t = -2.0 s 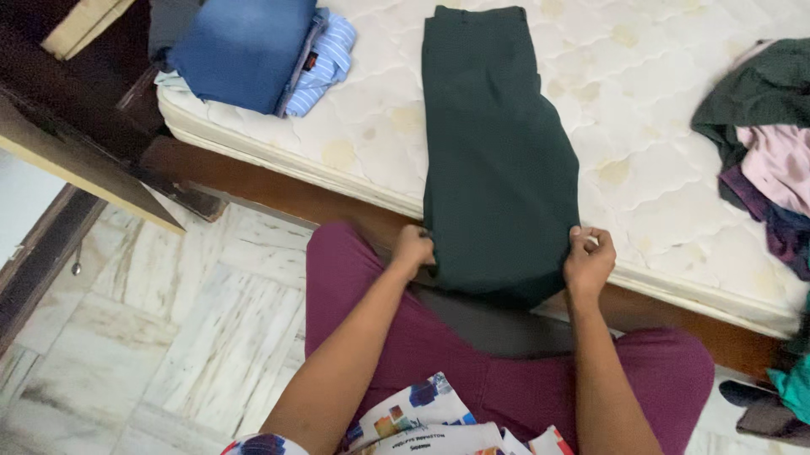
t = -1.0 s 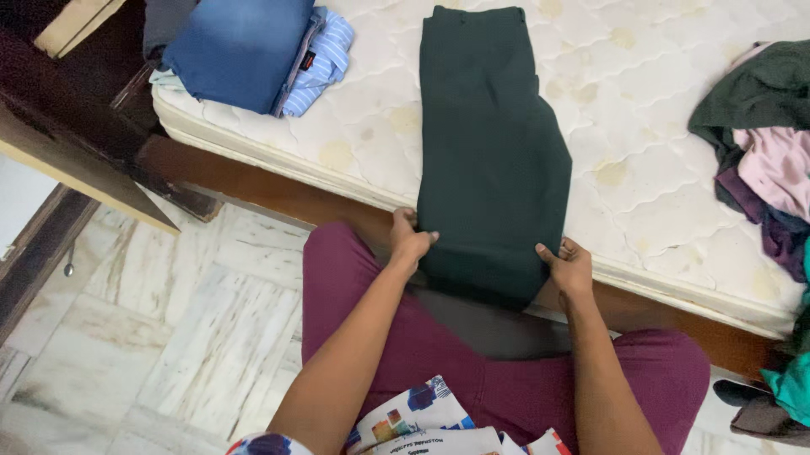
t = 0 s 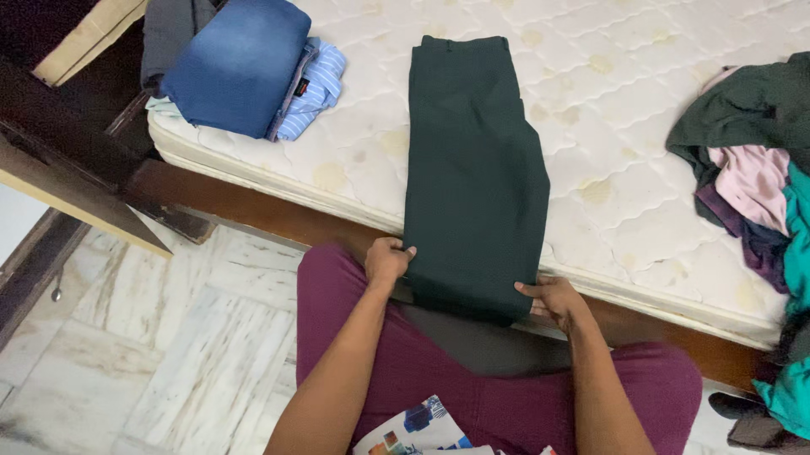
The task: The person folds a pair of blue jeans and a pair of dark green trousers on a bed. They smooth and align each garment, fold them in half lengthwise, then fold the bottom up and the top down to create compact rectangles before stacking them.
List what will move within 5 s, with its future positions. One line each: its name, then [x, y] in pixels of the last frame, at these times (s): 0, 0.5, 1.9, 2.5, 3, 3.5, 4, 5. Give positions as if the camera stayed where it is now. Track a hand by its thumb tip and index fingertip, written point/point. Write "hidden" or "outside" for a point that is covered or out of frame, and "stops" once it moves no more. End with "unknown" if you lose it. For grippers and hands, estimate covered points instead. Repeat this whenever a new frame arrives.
dark green trousers: [476, 183] [481, 184] [467, 156] [466, 149] [477, 159] [503, 159] [505, 158] [510, 189]
left hand: [415, 250]/[403, 244] [423, 233]/[412, 223] [411, 101]/[414, 107] [415, 95]/[421, 99] [434, 79]/[428, 90] [476, 66]/[454, 57] [458, 142]/[444, 129] [450, 238]/[443, 225]
right hand: [518, 289]/[522, 290] [552, 251]/[565, 254] [455, 47]/[461, 27] [431, 36]/[435, 22] [504, 62]/[510, 66] [569, 56]/[591, 51] [563, 142]/[570, 151] [558, 241]/[566, 233]

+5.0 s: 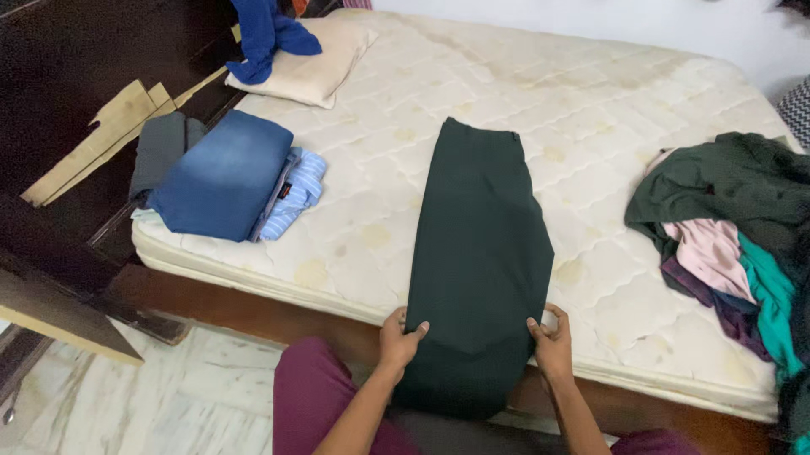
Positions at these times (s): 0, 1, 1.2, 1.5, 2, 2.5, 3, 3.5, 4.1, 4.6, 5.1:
dark green trousers: [478, 272] [473, 263] [471, 257] [476, 249] [476, 250] [475, 250] [474, 254] [475, 266] [474, 272] [478, 275] [468, 301]
left hand: [426, 324]/[418, 310] [427, 251]/[405, 236] [433, 225]/[410, 226] [424, 225]/[413, 229] [435, 202]/[418, 204] [429, 208]/[423, 211] [432, 248]/[401, 225] [424, 290]/[413, 275] [432, 381]/[418, 353] [453, 361]/[447, 313] [436, 410]/[410, 334]
right hand: [530, 320]/[536, 311] [550, 249]/[542, 254] [552, 221]/[549, 224] [559, 220]/[566, 222] [533, 193]/[537, 192] [534, 205]/[547, 203] [520, 264]/[544, 251] [518, 305]/[518, 299] [501, 372]/[519, 338] [536, 367]/[534, 325] [553, 436]/[534, 394]

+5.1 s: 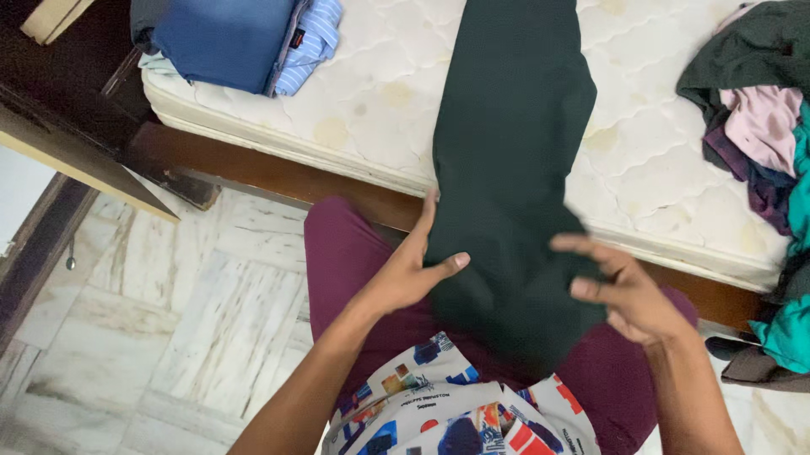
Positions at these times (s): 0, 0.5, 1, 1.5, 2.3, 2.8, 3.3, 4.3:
dark green trousers: [506, 158] [494, 165] [509, 153] [498, 170] [502, 131] [504, 134] [506, 134] [507, 150]
left hand: [467, 260]/[441, 192] [423, 280]/[471, 240] [434, 262]/[462, 225] [435, 313]/[435, 309] [436, 192]/[430, 194] [434, 209]/[419, 206] [442, 199]/[433, 204] [446, 239]/[426, 228]
right hand: [579, 287]/[563, 253] [591, 317]/[554, 272] [576, 329]/[560, 254] [578, 351]/[562, 333] [505, 231]/[517, 244] [496, 251]/[521, 249] [516, 214]/[537, 229] [516, 262]/[564, 225]

